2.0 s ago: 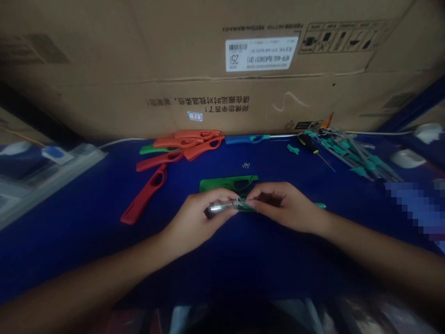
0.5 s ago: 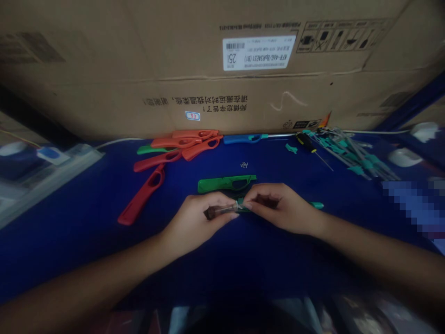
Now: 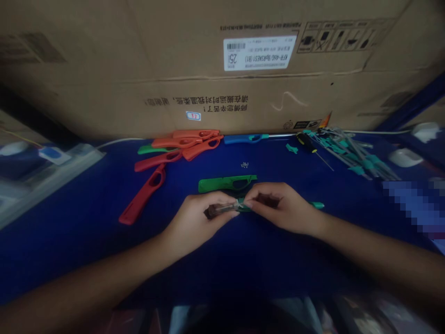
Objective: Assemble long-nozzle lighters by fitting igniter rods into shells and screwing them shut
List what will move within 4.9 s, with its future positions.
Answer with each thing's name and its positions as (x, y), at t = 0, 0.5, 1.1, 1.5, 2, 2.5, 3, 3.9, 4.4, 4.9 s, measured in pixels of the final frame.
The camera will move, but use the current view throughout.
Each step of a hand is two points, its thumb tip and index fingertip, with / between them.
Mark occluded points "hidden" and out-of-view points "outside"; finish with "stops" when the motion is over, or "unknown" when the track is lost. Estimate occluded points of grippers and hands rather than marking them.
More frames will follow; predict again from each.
left hand: (237, 214)/(238, 207) (234, 209)/(237, 202) (236, 209)/(238, 202) (236, 209)/(239, 201) (237, 212)/(241, 204) (236, 209)/(239, 200) (235, 209)/(239, 200) (236, 209)/(241, 198) (236, 208)/(239, 197) (231, 197)/(228, 212)

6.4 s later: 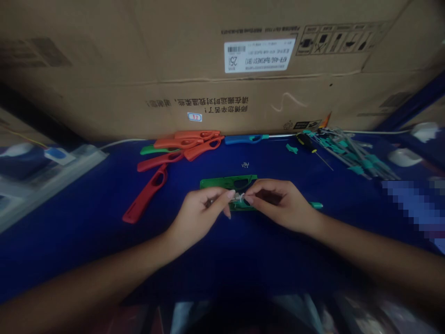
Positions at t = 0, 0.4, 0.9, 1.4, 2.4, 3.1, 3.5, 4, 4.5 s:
clear lighter fuel cartridge: (224, 199) (225, 200) (226, 200) (224, 201) (220, 204) (220, 207) (220, 206) (224, 210) hidden
left hand: (234, 193)/(231, 214) (234, 193)/(230, 215) (234, 193)/(230, 215) (232, 197)/(230, 202) (227, 208)/(230, 206) (226, 210)/(229, 208) (225, 210)/(230, 208) (230, 211)/(236, 205) (226, 212)/(245, 210)
right hand: (245, 200)/(244, 202) (244, 199)/(244, 203) (244, 198)/(243, 203) (248, 196)/(245, 198) (252, 214)/(234, 200) (252, 224)/(232, 207) (254, 216)/(238, 203) (257, 208)/(253, 207) (260, 206)/(253, 207)

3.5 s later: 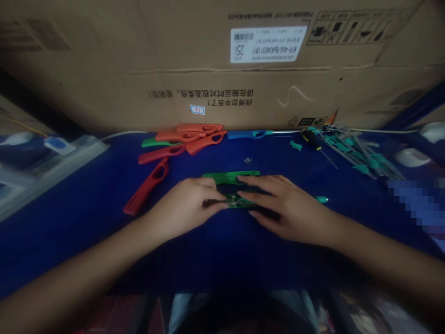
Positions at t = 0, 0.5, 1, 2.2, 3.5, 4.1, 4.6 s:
green shell cover half: (231, 176) (231, 176) (231, 176) (240, 177) (238, 198) (238, 198) (239, 192)
left hand: (226, 205)/(231, 203) (231, 206)/(237, 201) (227, 207)/(246, 205) (224, 186)/(235, 168) (221, 207)/(228, 197) (222, 208)/(229, 198) (223, 202)/(229, 192)
right hand: (255, 212)/(240, 199) (259, 204)/(255, 203) (262, 202)/(255, 203) (265, 174)/(267, 172) (256, 205)/(247, 191) (256, 205)/(247, 192) (257, 199)/(249, 191)

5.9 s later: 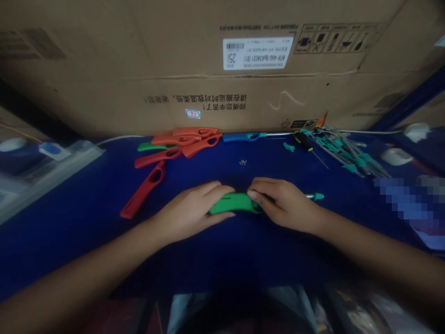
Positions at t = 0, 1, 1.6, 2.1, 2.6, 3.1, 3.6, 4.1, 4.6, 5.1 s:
green lighter body with metal nozzle: (239, 206) (236, 196) (236, 199) (237, 195) (229, 183) (229, 184) (229, 191) (230, 197) (233, 193) (242, 193)
green shell cover half: (235, 200) (233, 194) (233, 197) (233, 193) (225, 182) (226, 182) (225, 190) (226, 195) (230, 192) (239, 190)
left hand: (230, 212)/(234, 196) (225, 205)/(225, 197) (224, 205)/(224, 199) (223, 203)/(226, 196) (212, 193)/(215, 186) (215, 193)/(216, 187) (225, 201)/(216, 206) (230, 208)/(218, 217) (228, 202)/(227, 197) (223, 199)/(226, 187)
right hand: (250, 196)/(250, 203) (255, 201)/(250, 193) (249, 202)/(249, 198) (256, 195)/(261, 194) (266, 185)/(265, 171) (269, 179)/(267, 175) (262, 189)/(253, 181) (263, 193)/(255, 190) (259, 190)/(253, 188) (273, 186)/(274, 184)

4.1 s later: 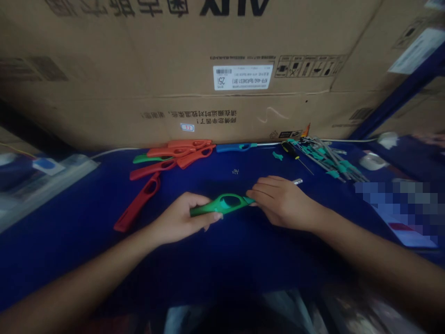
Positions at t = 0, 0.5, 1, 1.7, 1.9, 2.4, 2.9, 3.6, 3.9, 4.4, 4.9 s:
green lighter body with metal nozzle: (223, 206) (226, 202) (235, 202) (244, 210) (245, 210) (246, 211) (246, 211) (250, 213) (249, 213) stops
green shell cover half: (220, 204) (224, 201) (232, 199) (241, 208) (242, 208) (242, 209) stops
black and yellow screwdriver: (291, 150) (291, 150) (291, 150) (290, 137) (284, 128) (272, 157) (271, 158) (274, 165) (265, 170) (265, 171) (259, 177)
left hand: (223, 217)/(213, 226) (222, 211)/(221, 206) (217, 208)/(220, 196) (223, 220)/(231, 205) (225, 220)/(232, 204) (223, 223)/(233, 207) (222, 222)/(234, 206) (231, 226)/(235, 204) (226, 216)/(227, 208) (226, 214)/(226, 215) (225, 218)/(228, 220)
right hand: (253, 201)/(246, 198) (251, 198)/(245, 196) (264, 193)/(265, 191) (290, 143)/(291, 140) (272, 137)/(279, 130) (257, 159)/(265, 153) (255, 162)/(262, 156) (267, 149)/(277, 150) (259, 156)/(266, 159) (260, 157)/(266, 160) (250, 165)/(262, 165)

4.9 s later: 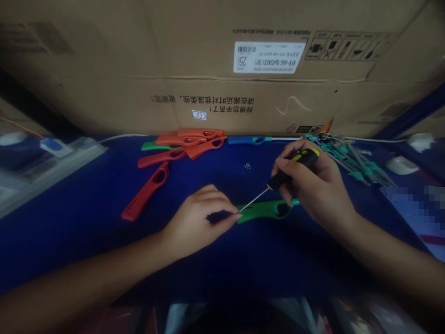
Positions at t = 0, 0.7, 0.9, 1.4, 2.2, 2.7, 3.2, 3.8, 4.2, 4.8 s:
green lighter body with metal nozzle: (263, 212) (261, 212) (260, 211) (259, 212) (264, 209) (265, 200) (271, 208) stops
green shell cover half: (260, 210) (258, 211) (257, 210) (256, 210) (260, 207) (263, 198) (268, 206) stops
black and yellow screwdriver: (289, 173) (285, 170) (285, 171) (283, 183) (273, 172) (291, 167) (287, 171) (297, 177) (302, 177) (287, 171)
left hand: (239, 215)/(241, 217) (245, 229)/(247, 217) (241, 227)/(246, 202) (241, 227)/(248, 205) (248, 220)/(254, 202) (251, 212)/(261, 195) (253, 218)/(264, 203) stops
right hand: (275, 159)/(287, 159) (270, 196)/(291, 138) (267, 192)/(291, 142) (265, 202)/(288, 162) (264, 188)/(258, 141) (272, 173)/(267, 141) (289, 169)/(276, 136) (275, 181)/(273, 152) (271, 185)/(275, 161) (291, 173)/(271, 141)

